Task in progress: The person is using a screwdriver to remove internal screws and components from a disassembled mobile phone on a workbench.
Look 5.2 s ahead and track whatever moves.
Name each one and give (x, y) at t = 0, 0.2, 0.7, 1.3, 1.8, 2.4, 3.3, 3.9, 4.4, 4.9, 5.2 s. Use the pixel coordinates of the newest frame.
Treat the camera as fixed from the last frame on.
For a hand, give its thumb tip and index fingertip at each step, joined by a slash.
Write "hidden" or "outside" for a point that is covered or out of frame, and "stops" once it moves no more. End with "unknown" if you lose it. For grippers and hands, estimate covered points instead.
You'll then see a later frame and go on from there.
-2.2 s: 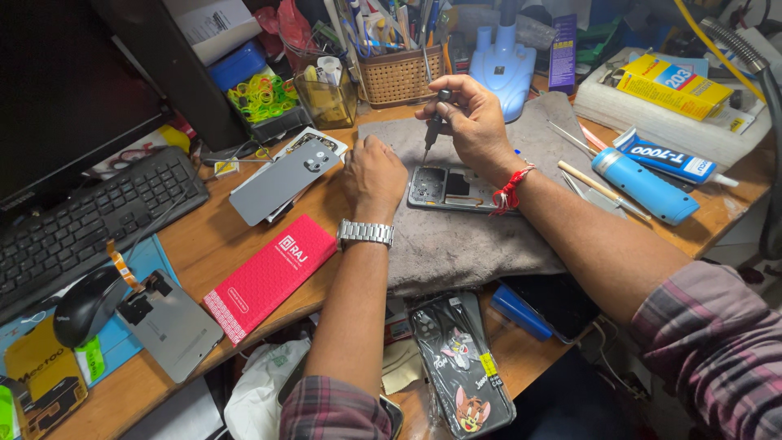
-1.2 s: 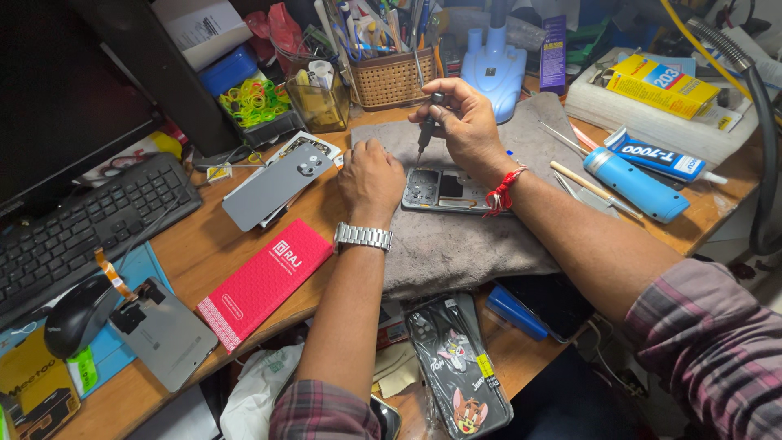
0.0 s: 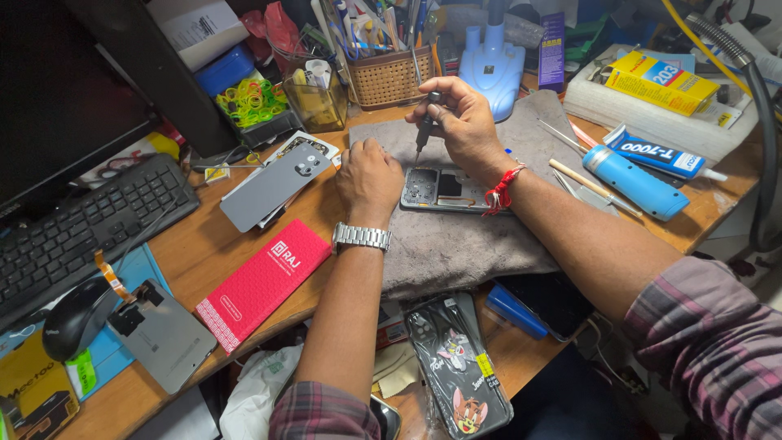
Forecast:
black precision screwdriver: (425, 126) (423, 126) (411, 133) (413, 137) (412, 133) (410, 136) (438, 115) (436, 118) (433, 131) (434, 135) (432, 138)
left hand: (388, 156)/(378, 154) (388, 155)/(377, 154) (387, 155)/(377, 153) (388, 156)/(377, 151) (388, 147)/(378, 143) (389, 134)/(388, 147) (424, 159)/(419, 157) (425, 158)/(419, 156) (432, 168)/(428, 161) (447, 188)/(432, 172) (430, 180)/(429, 169)
right hand: (429, 108)/(422, 87) (428, 109)/(421, 90) (411, 123)/(395, 100) (401, 128)/(398, 106) (402, 115)/(393, 96) (407, 122)/(392, 102) (437, 96)/(430, 75) (437, 100)/(426, 83) (430, 121)/(416, 105) (449, 132)/(419, 109) (432, 128)/(415, 110)

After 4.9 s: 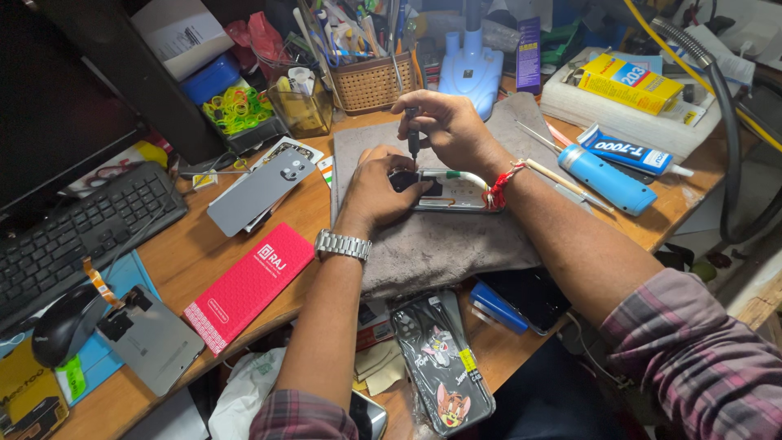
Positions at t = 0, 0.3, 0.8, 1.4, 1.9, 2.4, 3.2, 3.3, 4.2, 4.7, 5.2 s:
black precision screwdriver: (413, 137) (410, 140) (413, 135) (410, 137) (411, 136) (420, 109) (422, 118) (422, 118) (422, 119) (424, 114) (416, 122)
left hand: (427, 188)/(413, 173) (411, 181)/(410, 170) (356, 160)/(352, 151) (364, 159)/(361, 156) (364, 158)/(359, 159) (351, 147)/(352, 148) (360, 162)/(352, 166) (358, 162)/(352, 167) (366, 158)/(360, 159) (405, 159)/(399, 158) (412, 157)/(402, 159)
right hand: (427, 135)/(397, 113) (410, 131)/(393, 114) (405, 126)/(396, 104) (400, 125)/(391, 102) (416, 127)/(390, 104) (417, 90)/(408, 72) (420, 99)/(412, 78) (419, 99)/(413, 77) (420, 100)/(414, 76) (424, 92)/(419, 71) (413, 108)/(407, 87)

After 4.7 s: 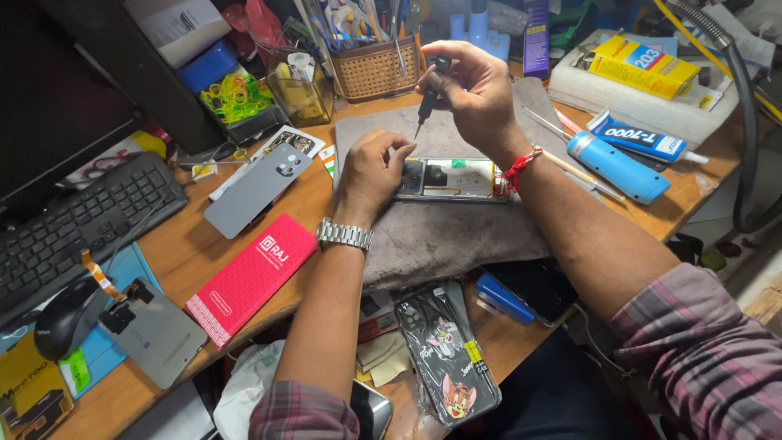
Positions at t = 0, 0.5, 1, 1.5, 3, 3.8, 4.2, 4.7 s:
black precision screwdriver: (429, 99) (421, 107) (418, 114) (418, 121) (414, 135) (417, 138) (419, 126) (418, 135)
left hand: (410, 147)/(403, 145) (417, 145)/(406, 147) (410, 149)/(408, 145) (417, 160)/(412, 155) (389, 151)/(392, 133) (361, 155)/(350, 163) stops
right hand: (429, 76)/(424, 53) (418, 93)/(411, 70) (416, 101)/(403, 82) (430, 117)/(397, 89) (407, 128)/(389, 111) (408, 130)/(393, 107) (414, 116)/(402, 95) (411, 122)/(398, 103)

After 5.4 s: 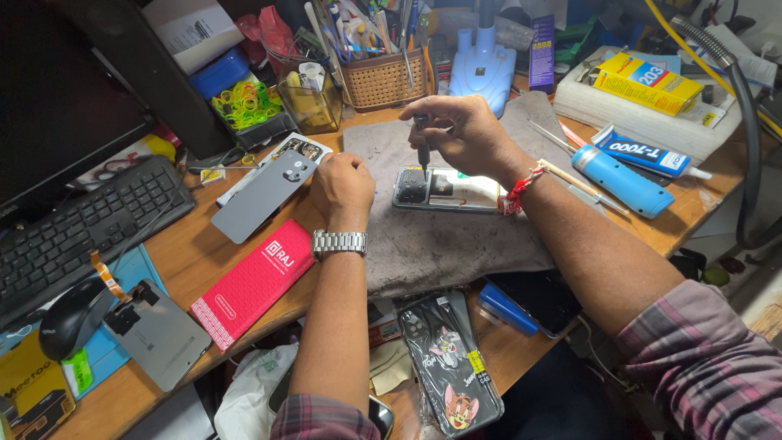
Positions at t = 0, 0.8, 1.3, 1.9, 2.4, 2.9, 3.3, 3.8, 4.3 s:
left hand: (360, 165)/(361, 167) (361, 165)/(362, 166) (361, 167)/(361, 167) (359, 166)/(361, 167) (357, 163)/(359, 169) (353, 150)/(347, 158) (367, 147)/(356, 155) (382, 154)/(374, 160) (394, 164)/(390, 166)
right hand: (414, 137)/(404, 119) (418, 141)/(409, 130) (431, 155)/(420, 137) (437, 146)/(418, 132) (418, 150)/(406, 128) (411, 149)/(397, 125) (413, 141)/(407, 119) (415, 141)/(400, 123) (412, 143)/(397, 118)

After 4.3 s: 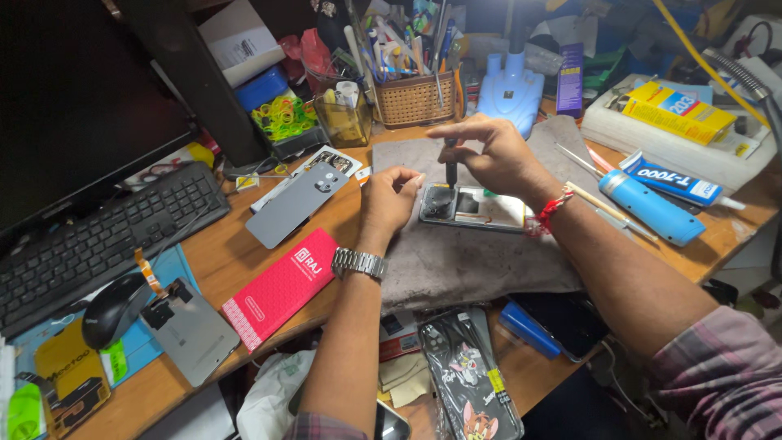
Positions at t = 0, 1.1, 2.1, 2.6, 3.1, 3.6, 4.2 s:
black precision screwdriver: (451, 166) (438, 150) (436, 159) (433, 163) stops
left hand: (422, 178)/(418, 181) (426, 180)/(420, 181) (443, 203)/(432, 190) (447, 216)/(427, 196) (386, 179)/(382, 168) (401, 171)/(394, 174) (412, 186)/(408, 188)
right hand: (442, 159)/(430, 134) (439, 135)/(430, 120) (440, 145)/(421, 130) (436, 149)/(417, 137) (424, 151)/(413, 134) stops

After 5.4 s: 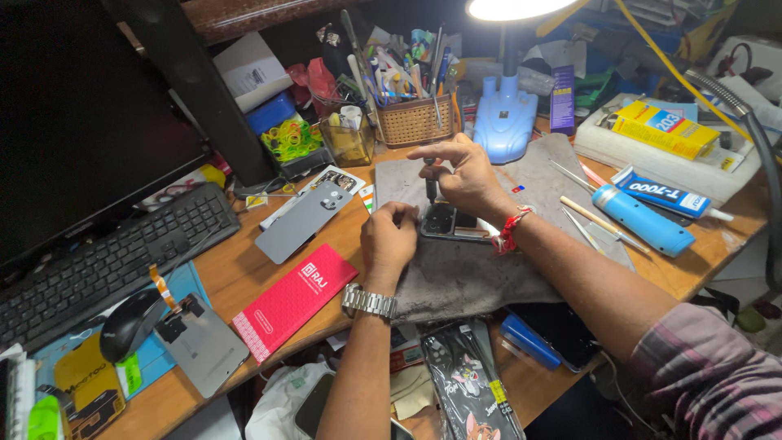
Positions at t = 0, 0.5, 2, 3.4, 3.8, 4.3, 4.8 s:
black precision screwdriver: (430, 185) (440, 169) (425, 185) (424, 189) (424, 189) (424, 188) (434, 177)
left hand: (415, 208)/(410, 214) (413, 208)/(410, 212) (446, 232)/(421, 216) (404, 217)/(402, 203) (406, 221)/(402, 204) (409, 222)/(403, 205) (403, 219)/(405, 207)
right hand: (427, 174)/(412, 157) (435, 159)/(424, 140) (421, 180)/(409, 159) (419, 178)/(406, 156) (417, 182)/(408, 158) (419, 182)/(408, 154) (429, 169)/(425, 143)

